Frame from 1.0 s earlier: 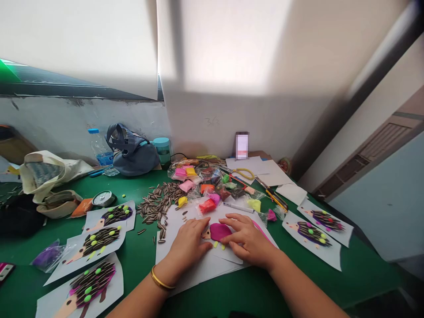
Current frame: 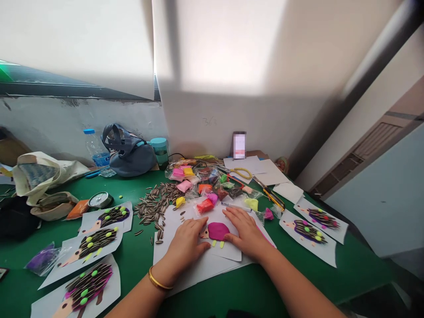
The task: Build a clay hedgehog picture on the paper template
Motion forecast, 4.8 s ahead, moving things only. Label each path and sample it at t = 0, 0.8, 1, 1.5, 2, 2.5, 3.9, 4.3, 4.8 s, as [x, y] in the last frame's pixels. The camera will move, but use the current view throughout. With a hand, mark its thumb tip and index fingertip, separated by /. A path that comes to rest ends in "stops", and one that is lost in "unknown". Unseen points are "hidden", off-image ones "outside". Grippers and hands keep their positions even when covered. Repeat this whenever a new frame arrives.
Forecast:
right hand: [227, 234]/[223, 212] [230, 227]/[223, 218] [229, 229]/[221, 223] [230, 225]/[223, 219] [227, 227]/[222, 226] [229, 224]/[221, 218] [212, 246]/[207, 229] [223, 228]/[215, 220] [217, 247]/[211, 223]

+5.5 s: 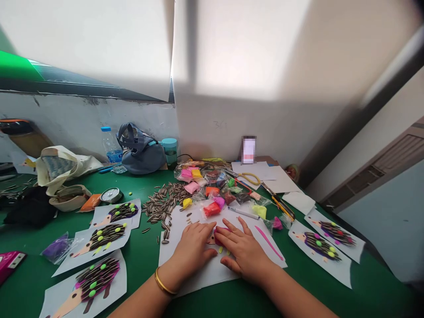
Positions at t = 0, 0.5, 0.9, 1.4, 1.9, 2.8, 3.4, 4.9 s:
left hand: [214, 252]/[217, 225] [214, 252]/[216, 225] [214, 252]/[216, 225] [214, 253]/[220, 235] [214, 252]/[218, 230] [214, 252]/[218, 232] [215, 253]/[218, 228] [216, 254]/[220, 231]
right hand: [219, 261]/[213, 236] [224, 255]/[216, 245] [230, 246]/[224, 244] [234, 256]/[222, 250] [231, 252]/[222, 244] [230, 244]/[224, 228] [229, 245]/[222, 229] unknown

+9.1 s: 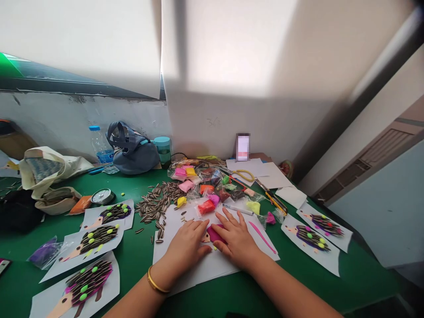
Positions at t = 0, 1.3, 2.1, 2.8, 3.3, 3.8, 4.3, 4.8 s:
right hand: [214, 242]/[211, 227] [222, 233]/[216, 224] [231, 234]/[220, 225] [230, 250]/[220, 233] [223, 259]/[214, 238] [219, 258]/[212, 232] [220, 254]/[215, 224] [233, 199]/[231, 189]

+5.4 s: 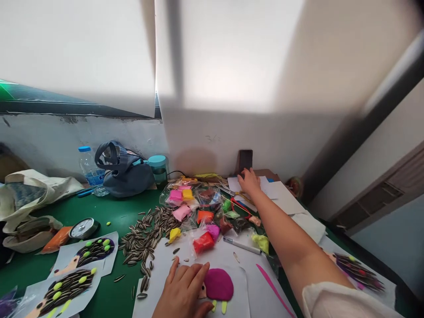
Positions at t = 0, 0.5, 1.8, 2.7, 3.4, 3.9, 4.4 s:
left hand: [207, 297]/[211, 267] [204, 294]/[211, 276] [171, 250]/[178, 233] [197, 262]/[198, 247] [187, 279]/[192, 268] [181, 280]/[187, 274] [174, 272]/[179, 266]
right hand: [240, 176]/[241, 174] [235, 187]/[233, 185] [214, 273]/[208, 266] [225, 271]/[211, 266] [232, 265]/[230, 268] [226, 256]/[224, 259] [229, 257]/[223, 261]

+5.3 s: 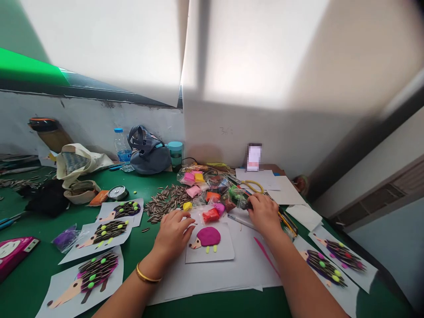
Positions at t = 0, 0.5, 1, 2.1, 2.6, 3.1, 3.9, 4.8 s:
small plastic bag of black clay: [247, 204] [213, 233] [213, 236] [211, 238] [214, 234] [214, 236] [216, 235] [218, 231]
left hand: [191, 225]/[195, 223] [209, 230]/[210, 235] [209, 232]/[204, 242] [208, 230]/[204, 242] [209, 232]/[204, 237] [209, 234]/[210, 237] [205, 232]/[208, 234] [202, 225]/[204, 220]
right hand: [251, 208]/[247, 202] [214, 240]/[210, 223] [214, 240]/[211, 232] [212, 245]/[209, 233] [215, 239]/[211, 230] [212, 241]/[210, 235] [212, 240]/[210, 233] [219, 235]/[213, 226]

